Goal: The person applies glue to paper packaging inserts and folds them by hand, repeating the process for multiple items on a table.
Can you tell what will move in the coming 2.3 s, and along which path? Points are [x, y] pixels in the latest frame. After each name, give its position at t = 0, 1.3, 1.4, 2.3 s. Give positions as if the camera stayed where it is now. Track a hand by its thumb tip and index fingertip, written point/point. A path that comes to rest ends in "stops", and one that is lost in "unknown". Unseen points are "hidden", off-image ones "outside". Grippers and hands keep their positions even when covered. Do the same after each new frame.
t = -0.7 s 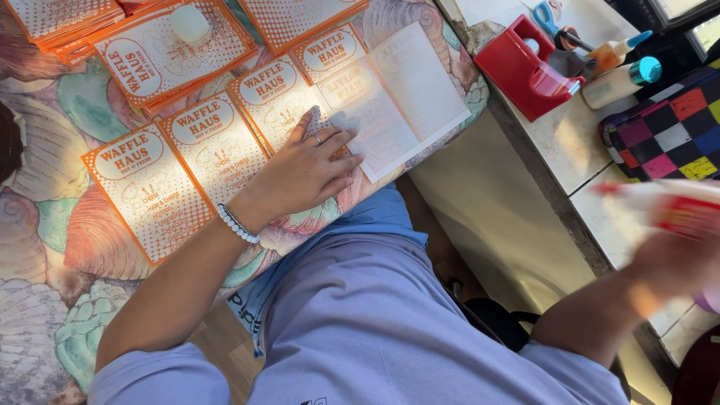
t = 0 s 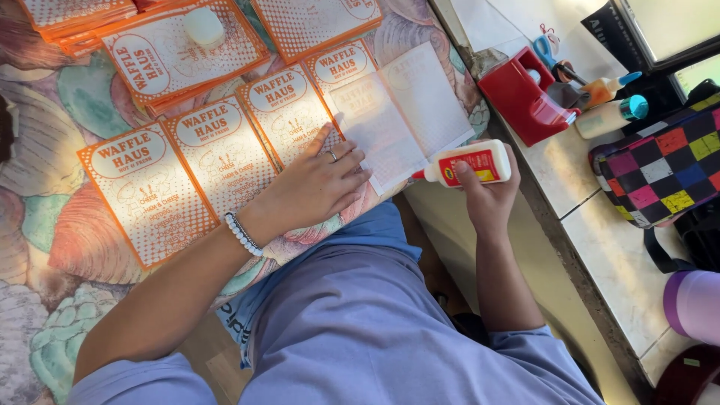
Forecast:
white glue bottle with red tip: [469, 165] [445, 168] [433, 177] [432, 178]
right hand: [457, 162]/[476, 143] [430, 159]/[445, 150] [412, 169]/[429, 160] [413, 168]/[429, 160]

